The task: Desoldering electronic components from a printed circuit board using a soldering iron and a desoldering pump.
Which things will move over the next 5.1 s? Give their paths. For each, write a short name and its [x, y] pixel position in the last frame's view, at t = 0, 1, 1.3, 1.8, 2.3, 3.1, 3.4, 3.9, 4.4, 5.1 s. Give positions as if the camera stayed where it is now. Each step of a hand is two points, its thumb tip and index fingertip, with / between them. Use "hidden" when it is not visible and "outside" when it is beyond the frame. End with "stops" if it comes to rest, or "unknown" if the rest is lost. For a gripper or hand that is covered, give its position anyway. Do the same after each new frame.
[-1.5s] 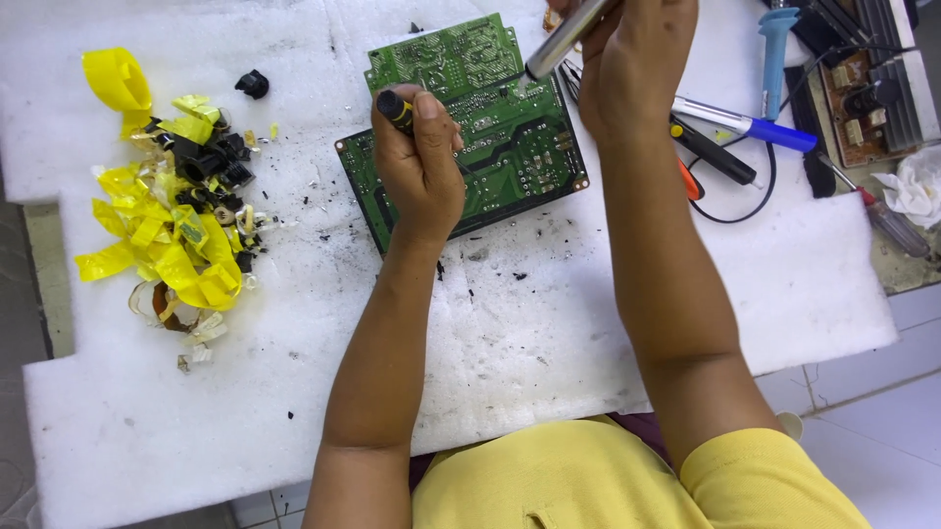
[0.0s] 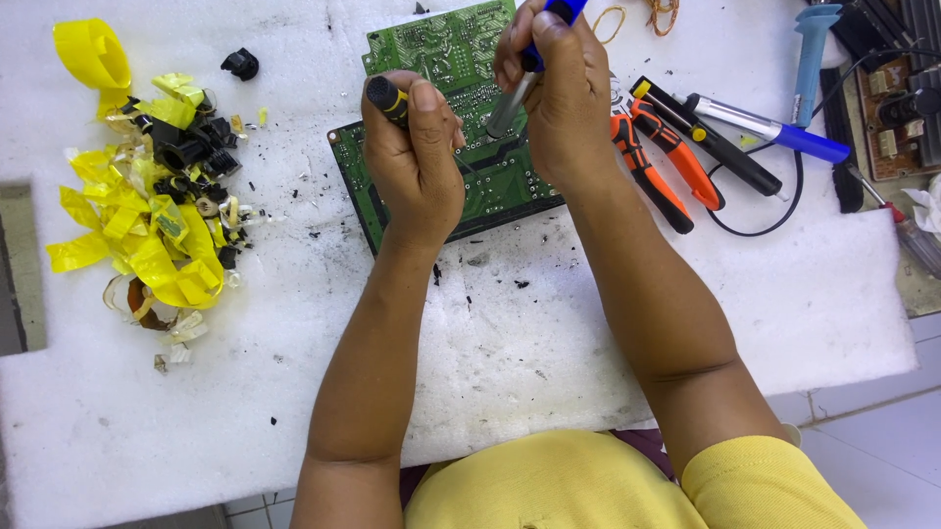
blue and silver desoldering pump: [535, 59] [539, 31] [611, 8] [609, 33] [549, 49] [517, 47] [503, 38] [589, 14] [601, 28] [551, 51]
black and yellow screwdriver: [400, 109] [404, 110] [403, 108] [404, 108] [407, 108] [409, 108] [408, 110] [407, 109] [369, 113] [397, 116]
left hand: [423, 95]/[436, 101] [428, 97]/[437, 101] [429, 99]/[440, 102] [429, 99]/[441, 101] [431, 97]/[443, 102] [432, 96]/[444, 102] [430, 98]/[443, 101] [431, 98]/[443, 101] [395, 94]/[405, 97] [419, 98]/[427, 103]
right hand: [537, 22]/[518, 46] outside outside outside/[603, 38] [552, 3]/[543, 38] [504, 41]/[489, 50] [477, 55]/[471, 18] outside outside/[602, 30] outside/[549, 27]

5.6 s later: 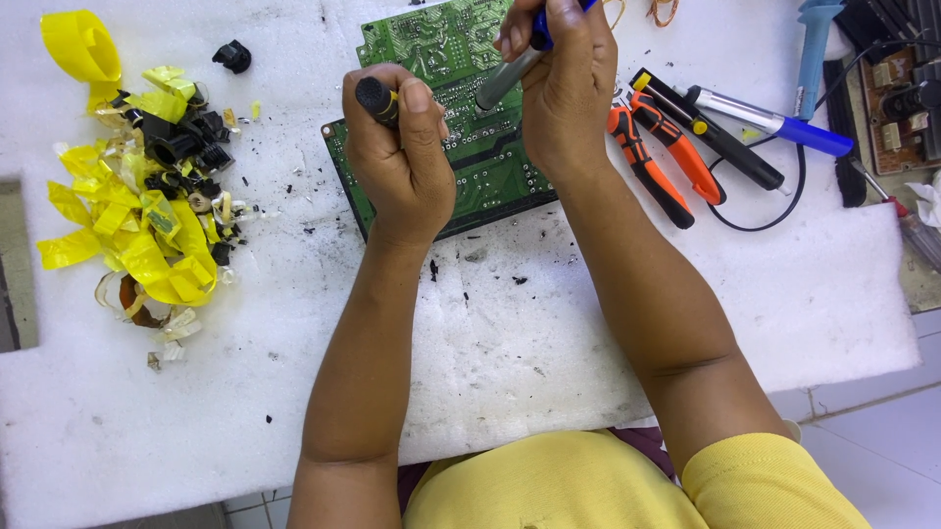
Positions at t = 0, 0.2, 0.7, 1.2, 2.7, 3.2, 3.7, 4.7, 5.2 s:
blue and silver desoldering pump: [537, 41] [535, 42] [520, 38] [516, 33] hidden [573, 29] [529, 42] [505, 33] [553, 27]
right hand: outside/[528, 26] [557, 2]/[515, 16] [539, 20]/[506, 5] [548, 4]/[492, 18] unknown

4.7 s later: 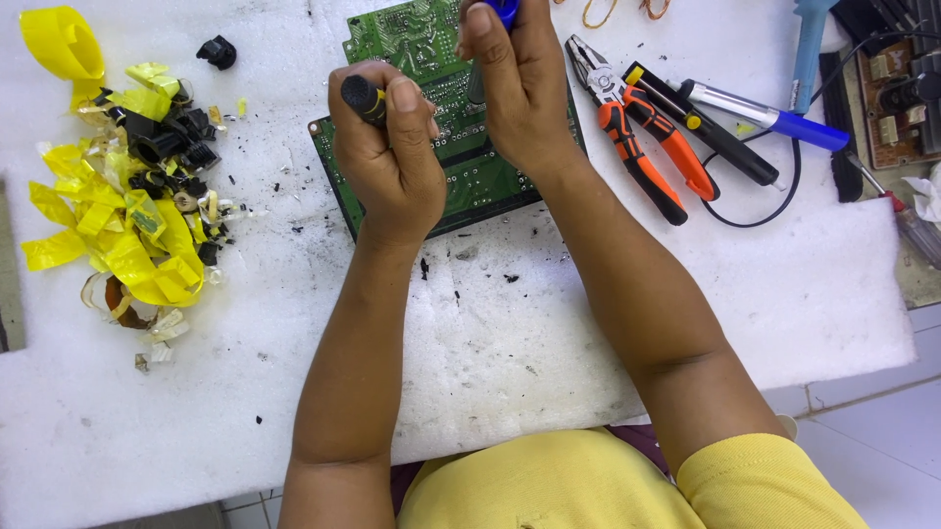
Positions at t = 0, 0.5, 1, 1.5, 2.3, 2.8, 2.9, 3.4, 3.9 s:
blue and silver desoldering pump: [490, 26] [540, 20] [581, 14] [554, 20] [518, 23] [557, 9] [572, 10] [593, 17] [539, 36]

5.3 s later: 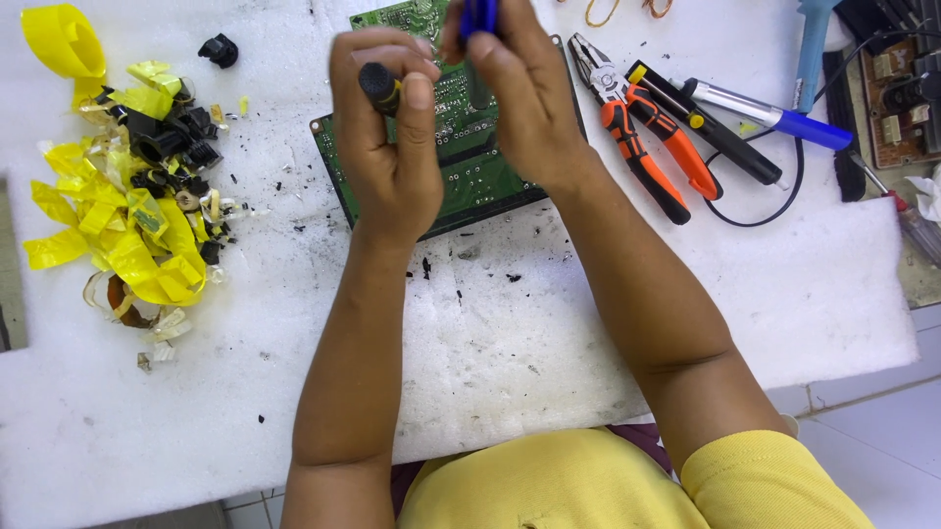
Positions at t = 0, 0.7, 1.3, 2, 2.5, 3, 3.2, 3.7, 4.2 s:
blue and silver desoldering pump: [478, 29] [362, 39] [353, 49] [365, 73] [375, 113] [406, 91] [425, 82] [330, 77] [338, 78]
black and yellow screwdriver: [388, 98] [346, 82] [455, 27] [531, 112] [528, 114] [528, 115] [528, 115] [536, 110] [536, 117]
left hand: [410, 82]/[427, 75] [365, 67]/[384, 16] [383, 67]/[380, 3] [370, 80]/[401, 45] [334, 84]/[416, 126] [410, 88]/[386, 15] [428, 88]/[367, 15] [330, 69]/[349, 27] [331, 73]/[340, 24]
right hand: [474, 42]/[444, 18] [391, 120]/[391, 87] [441, 64]/[464, 53] [533, 113]/[550, 95] [531, 114]/[542, 98] [533, 113]/[538, 98] [533, 112]/[538, 97] [542, 106]/[547, 91] [540, 113]/[545, 99]

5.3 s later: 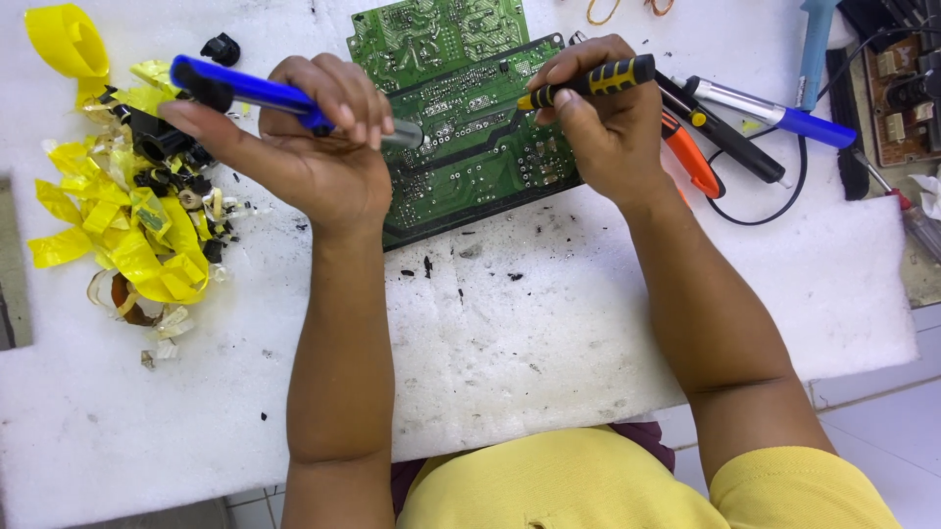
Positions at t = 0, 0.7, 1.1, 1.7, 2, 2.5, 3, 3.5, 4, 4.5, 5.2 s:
blue and silver desoldering pump: [306, 109] [302, 96] [325, 83] [382, 67] [396, 68] [275, 106] [264, 92] [285, 84] [349, 53] [301, 108] [270, 91]
black and yellow screwdriver: [559, 93] [564, 82] [566, 81] [551, 99] [546, 107] [557, 92] [512, 121] [514, 117] [507, 127] stops
left hand: [201, 123]/[348, 128] [266, 71]/[281, 20] [299, 75]/[316, 28] [408, 68]/[388, 21] [428, 71]/[412, 19] [200, 83]/[300, 94] [236, 74]/[208, 18] [252, 76]/[253, 27] [374, 55]/[343, 4] [232, 109]/[333, 108] [237, 77]/[231, 27]
right hand: [560, 92]/[558, 76] [565, 80]/[558, 65] [567, 77]/[561, 65] [552, 100]/[550, 82] [546, 107]/[543, 93] [560, 83]/[556, 74] [515, 119]/[514, 103] [521, 116]/[520, 102] [511, 128]/[506, 116] stops

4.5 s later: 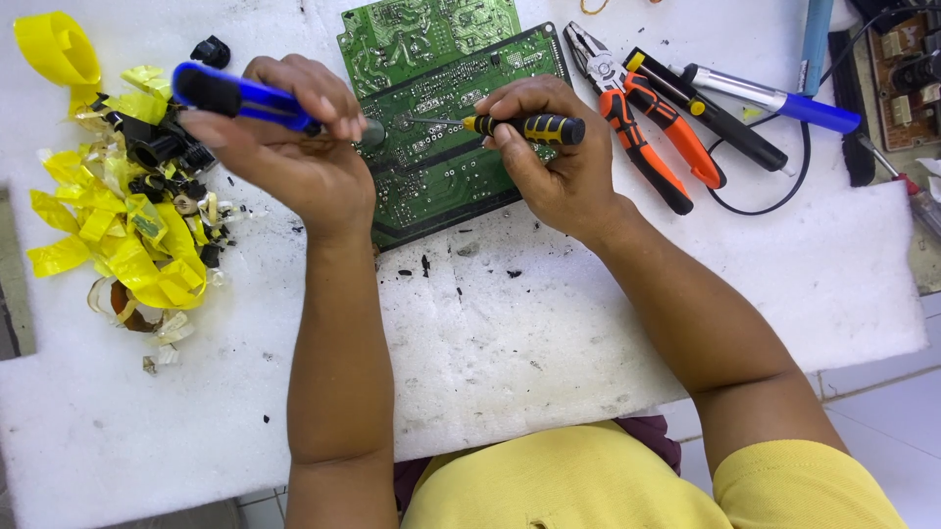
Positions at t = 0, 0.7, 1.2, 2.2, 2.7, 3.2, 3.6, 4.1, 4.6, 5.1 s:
blue and silver desoldering pump: [288, 112] [260, 94] [274, 85] [271, 114] [272, 95] [276, 84] [300, 68] [298, 66] [229, 107] [210, 99]
black and yellow screwdriver: [500, 126] [502, 129] [508, 123] [505, 127] [506, 126] [505, 126] [503, 126] [517, 115] [490, 139] [478, 144]
left hand: [217, 114]/[322, 110] [226, 81]/[217, 31] [246, 77]/[249, 33] [174, 116]/[303, 112] [249, 77]/[184, 12] [253, 72]/[219, 19] [327, 50]/[265, 8] [316, 47]/[284, 10] [146, 85]/[243, 77] [168, 86]/[165, 38]
right hand: [502, 128]/[496, 114] [504, 128]/[499, 115] [511, 123]/[507, 111] [506, 128]/[500, 115] [506, 124]/[499, 113] [504, 126]/[496, 114] [504, 126]/[498, 115] [515, 115]/[516, 102] [492, 141]/[492, 128] [478, 156]/[478, 138]

